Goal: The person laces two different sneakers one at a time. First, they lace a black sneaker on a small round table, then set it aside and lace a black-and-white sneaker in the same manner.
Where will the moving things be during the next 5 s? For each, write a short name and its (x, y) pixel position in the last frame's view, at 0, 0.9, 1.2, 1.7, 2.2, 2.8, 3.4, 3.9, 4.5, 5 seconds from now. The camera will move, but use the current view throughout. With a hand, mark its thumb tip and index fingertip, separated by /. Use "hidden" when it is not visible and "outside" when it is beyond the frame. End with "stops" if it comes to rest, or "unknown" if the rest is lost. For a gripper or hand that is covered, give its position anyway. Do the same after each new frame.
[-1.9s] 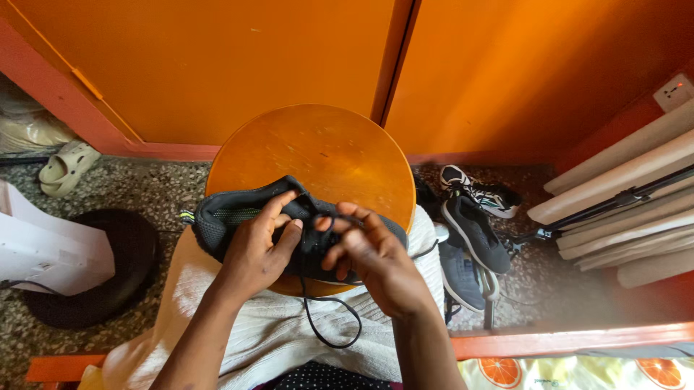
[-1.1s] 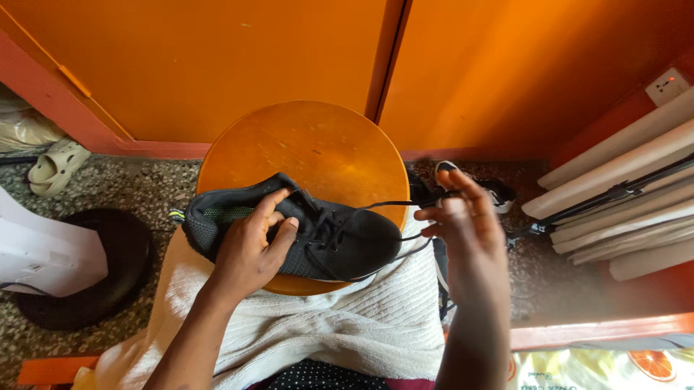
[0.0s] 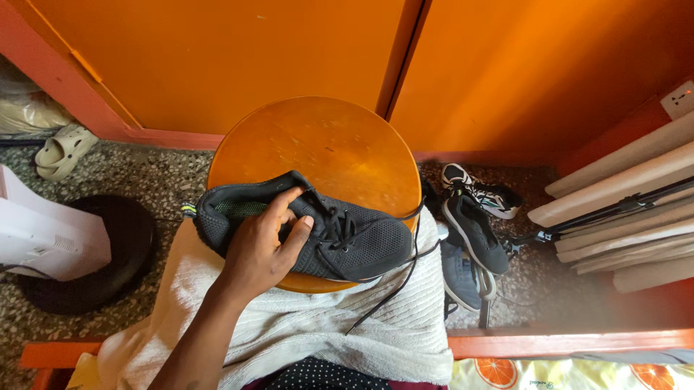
black mesh sneaker with green heel tab: (310, 233) (308, 231) (307, 229) (313, 236) (316, 236) (318, 237) (316, 232) (321, 237) stops
black shoelace: (347, 230) (347, 230) (324, 218) (344, 230) (375, 221) (395, 206) (368, 212) (408, 211) (385, 212) (396, 208)
left hand: (310, 220)/(302, 191) (309, 218)/(300, 188) (308, 219)/(299, 190) (303, 236)/(304, 195) (310, 235)/(309, 196) (309, 233)/(312, 196) (311, 231)/(312, 195) (310, 241)/(312, 202) (309, 241)/(314, 205) (311, 241)/(314, 207)
right hand: (356, 262)/(360, 236) (419, 263)/(374, 233) (315, 229)/(328, 223) (381, 196)/(361, 212) (511, 162)/(404, 164) (579, 202)/(449, 151) (382, 210)/(373, 194) (541, 178)/(539, 191) (461, 182)/(480, 157) (349, 242)/(323, 222)

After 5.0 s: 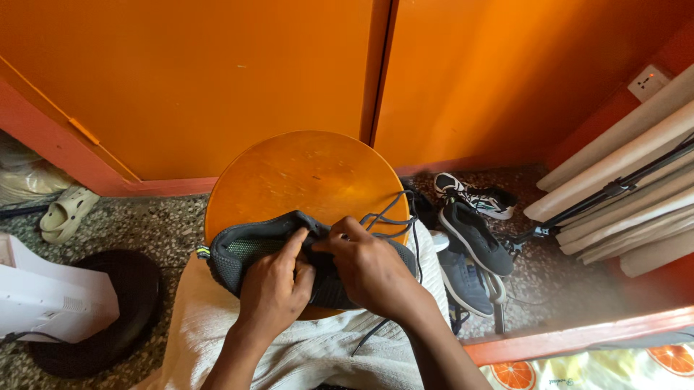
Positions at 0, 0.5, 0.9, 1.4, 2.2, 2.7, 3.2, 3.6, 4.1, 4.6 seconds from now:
black mesh sneaker with green heel tab: (317, 263) (315, 260) (314, 262) (316, 262) (310, 265) (318, 265) (315, 266) (318, 266) (315, 269) (309, 250)
black shoelace: (380, 222) (372, 220) (370, 219) (374, 222) (366, 225) (359, 221) (368, 231) (359, 243) (349, 299) (340, 242)
left hand: (305, 265)/(305, 231) (306, 263)/(304, 230) (305, 262)/(304, 231) (308, 261)/(306, 232) (322, 270)/(319, 253) (316, 263)/(313, 230) (311, 259)/(312, 224) (314, 255)/(316, 223) (312, 252)/(312, 220) (309, 243)/(285, 203)
right hand: (340, 261)/(313, 245) (343, 277)/(321, 264) (344, 265)/(329, 259) (338, 240)/(338, 234) (411, 205)/(412, 204) (369, 235)/(373, 233) (325, 260)/(337, 261) (331, 297)/(335, 292) outside (358, 276)/(375, 258)

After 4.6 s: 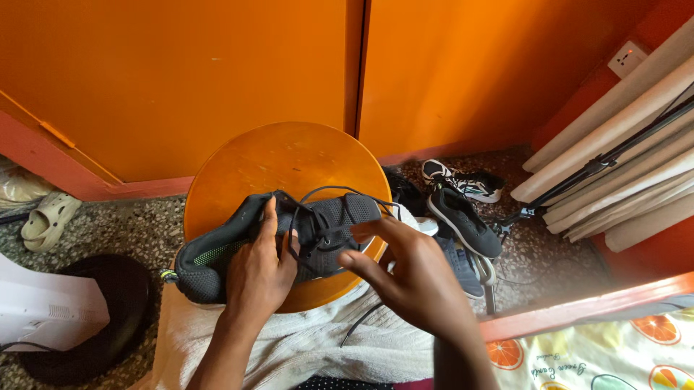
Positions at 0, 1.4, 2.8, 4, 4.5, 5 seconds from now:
black mesh sneaker with green heel tab: (295, 241) (291, 238) (306, 245) (302, 246) (300, 248) (248, 204)
black shoelace: (323, 230) (321, 243) (409, 203) (346, 283) hidden hidden
left hand: (295, 233)/(269, 195) (292, 242)/(266, 201) (304, 257)/(288, 209) (301, 253)/(285, 207) (296, 245)/(282, 207) (249, 201)/(231, 164)
right hand: (342, 262)/(360, 243) (323, 242)/(328, 241) (561, 100)/(550, 79) (333, 224)/(343, 226) unknown

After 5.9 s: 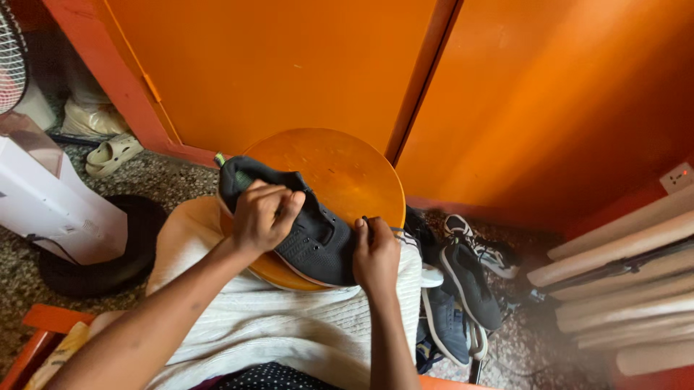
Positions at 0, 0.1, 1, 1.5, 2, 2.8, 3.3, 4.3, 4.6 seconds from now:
black mesh sneaker with green heel tab: (298, 225) (301, 219) (298, 216) (294, 215) (292, 214) (302, 202) (291, 198) stops
black shoelace: (399, 235) (393, 235) (394, 244) (380, 245) (378, 246) (378, 235) (372, 225) (252, 150) (237, 209)
left hand: (303, 196)/(283, 214) (312, 184)/(293, 199) (320, 189)/(294, 196) (321, 188)/(293, 196) (314, 186)/(299, 193) (319, 185)/(306, 175) (314, 168)/(304, 166) (259, 93)/(260, 118) (282, 153)/(267, 179)
right hand: (360, 220)/(364, 230) (359, 223)/(359, 231) (357, 231)/(353, 240) (352, 237)/(350, 240) (348, 242)/(347, 242) (304, 247)/(346, 226) (297, 250)/(347, 213) (271, 154)/(298, 160) (220, 161)/(289, 105)

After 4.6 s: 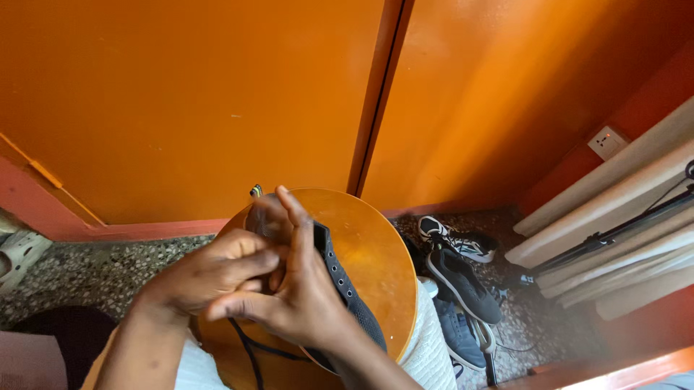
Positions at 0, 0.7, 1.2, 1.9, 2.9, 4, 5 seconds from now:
black mesh sneaker with green heel tab: (331, 282) (331, 282) (331, 282) (315, 309) (319, 323) (326, 301) (399, 260)
black shoelace: (249, 338) (337, 211) (326, 142) hidden hidden hidden hidden
left hand: (273, 237)/(263, 272) (258, 208)/(268, 224) (252, 210)/(238, 196) (261, 212)/(254, 183) (248, 220)/(241, 212) (269, 240)/(241, 215) (342, 267)/(340, 234)
right hand: (218, 298)/(283, 200) (372, 193)/(342, 194) (317, 153)/(303, 158) (270, 242)/(276, 234) (284, 258)/(287, 254) (326, 271)/(332, 257) (462, 260)/(431, 239)

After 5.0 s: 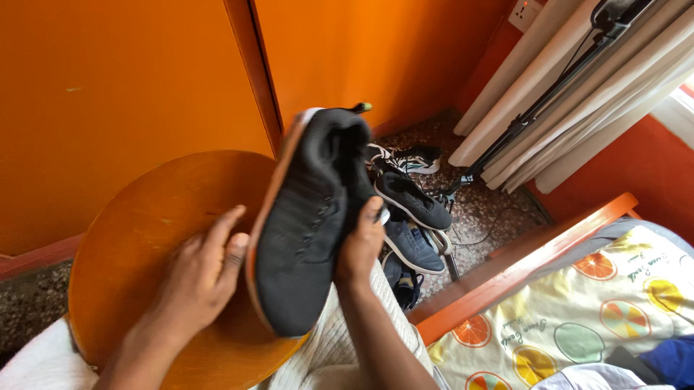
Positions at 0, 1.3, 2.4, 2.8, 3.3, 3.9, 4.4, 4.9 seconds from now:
black mesh sneaker with green heel tab: (309, 217) (394, 239) (400, 201) stops
black sneaker with white sole edge: (413, 202) (413, 202) (413, 202) (413, 202) (413, 202) (408, 192) (409, 179) (409, 179)
left hand: (242, 242)/(236, 206) (310, 190)/(308, 182) (319, 135)/(312, 140) (339, 143)/(327, 141) (340, 136)/(332, 134) (350, 143)/(338, 138) (350, 142)/(337, 134) (340, 149)/(324, 138)
right hand: (379, 199)/(348, 185) (398, 251)/(395, 248) (370, 219)/(362, 220) (365, 206)/(358, 207) (370, 189)/(364, 191) (358, 170)/(373, 174) (388, 174)/(392, 181) (380, 173)/(395, 182)

